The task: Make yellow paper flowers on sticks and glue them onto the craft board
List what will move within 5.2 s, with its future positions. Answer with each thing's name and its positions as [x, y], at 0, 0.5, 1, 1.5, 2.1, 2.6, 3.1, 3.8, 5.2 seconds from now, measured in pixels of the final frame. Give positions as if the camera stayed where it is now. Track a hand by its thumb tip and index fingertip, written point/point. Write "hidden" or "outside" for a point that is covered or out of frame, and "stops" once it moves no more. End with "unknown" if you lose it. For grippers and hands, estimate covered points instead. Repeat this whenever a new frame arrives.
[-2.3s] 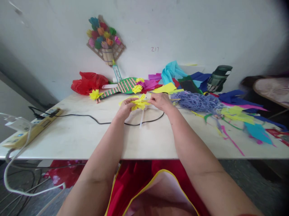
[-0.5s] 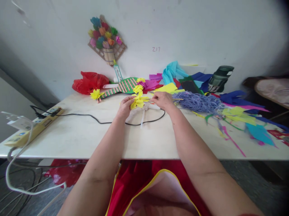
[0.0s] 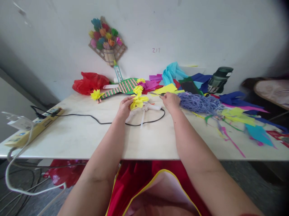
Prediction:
yellow paper flower: [138, 101] [138, 100] [138, 101] [140, 101] [141, 102] [141, 105] [141, 106] [141, 105] [142, 108]
left hand: [135, 100]/[134, 98] [134, 97]/[133, 97] [134, 99]/[134, 97] [135, 100]/[135, 97] [136, 100]/[134, 96] [140, 101]/[138, 98] [140, 100]/[138, 104] [139, 100]/[137, 104] [139, 102]/[141, 100]

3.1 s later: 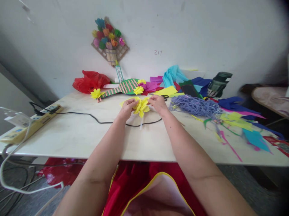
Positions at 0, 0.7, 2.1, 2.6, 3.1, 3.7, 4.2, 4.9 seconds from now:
yellow paper flower: [141, 107] [141, 106] [142, 109] [142, 110] [143, 109] [143, 110] [145, 110] [146, 112]
left hand: [140, 101]/[138, 105] [140, 101]/[138, 104] [139, 103]/[141, 101] [142, 103]/[141, 105] [143, 102]/[142, 101] [144, 104]/[142, 103] [144, 106]/[142, 105] [146, 109]/[143, 108]
right hand: [147, 100]/[148, 101] [147, 99]/[148, 100] [146, 102]/[147, 104] [144, 100]/[144, 104] [145, 101]/[145, 104] [145, 103]/[143, 103] [146, 103]/[144, 103] [146, 106]/[145, 104]

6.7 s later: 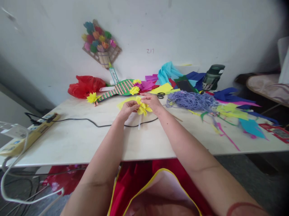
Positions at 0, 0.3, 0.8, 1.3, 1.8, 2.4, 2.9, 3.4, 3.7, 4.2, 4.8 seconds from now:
yellow paper flower: [142, 107] [142, 107] [140, 107] [138, 107] [138, 108] [138, 110] [139, 111] [139, 112] [139, 113] stops
thin wooden stick: [177, 118] [177, 118] [177, 118] hidden hidden [143, 101] [143, 103] stops
right hand: [141, 101]/[140, 101] [139, 101]/[139, 100] [139, 101]/[139, 101] [160, 102]/[157, 101] [161, 107]/[162, 103] [143, 100]/[142, 101] [142, 102]/[139, 101] stops

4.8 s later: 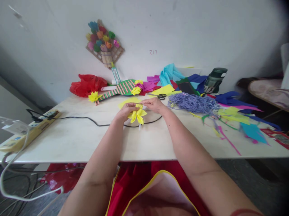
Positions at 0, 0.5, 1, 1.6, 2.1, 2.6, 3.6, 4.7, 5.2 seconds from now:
right hand: [142, 105]/[138, 103] [143, 105]/[138, 103] [142, 105]/[138, 104] [141, 104]/[140, 106] [141, 105]/[139, 105] [142, 106]/[141, 106] stops

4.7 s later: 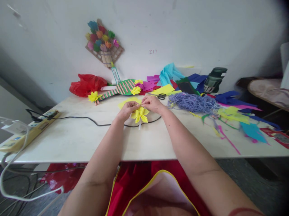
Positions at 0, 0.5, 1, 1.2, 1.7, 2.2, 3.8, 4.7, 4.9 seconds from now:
yellow paper flower: [140, 113] [141, 113] [140, 113] [140, 113] [140, 112] [140, 112] [139, 109] [139, 106] [138, 106]
left hand: [141, 106]/[139, 107] [142, 106]/[138, 109] [141, 106]/[138, 109] [141, 106]/[138, 108] [141, 106]/[138, 108] [141, 105]/[138, 109] [137, 102]/[138, 104] [134, 102]/[137, 102] [134, 105]/[136, 101]
right hand: [142, 106]/[141, 107] [142, 106]/[142, 108] [142, 105]/[141, 107] [143, 105]/[141, 106] [142, 106]/[140, 106] [143, 105]/[140, 105] [143, 104]/[139, 104] [144, 102]/[140, 101] [144, 102]/[140, 101]

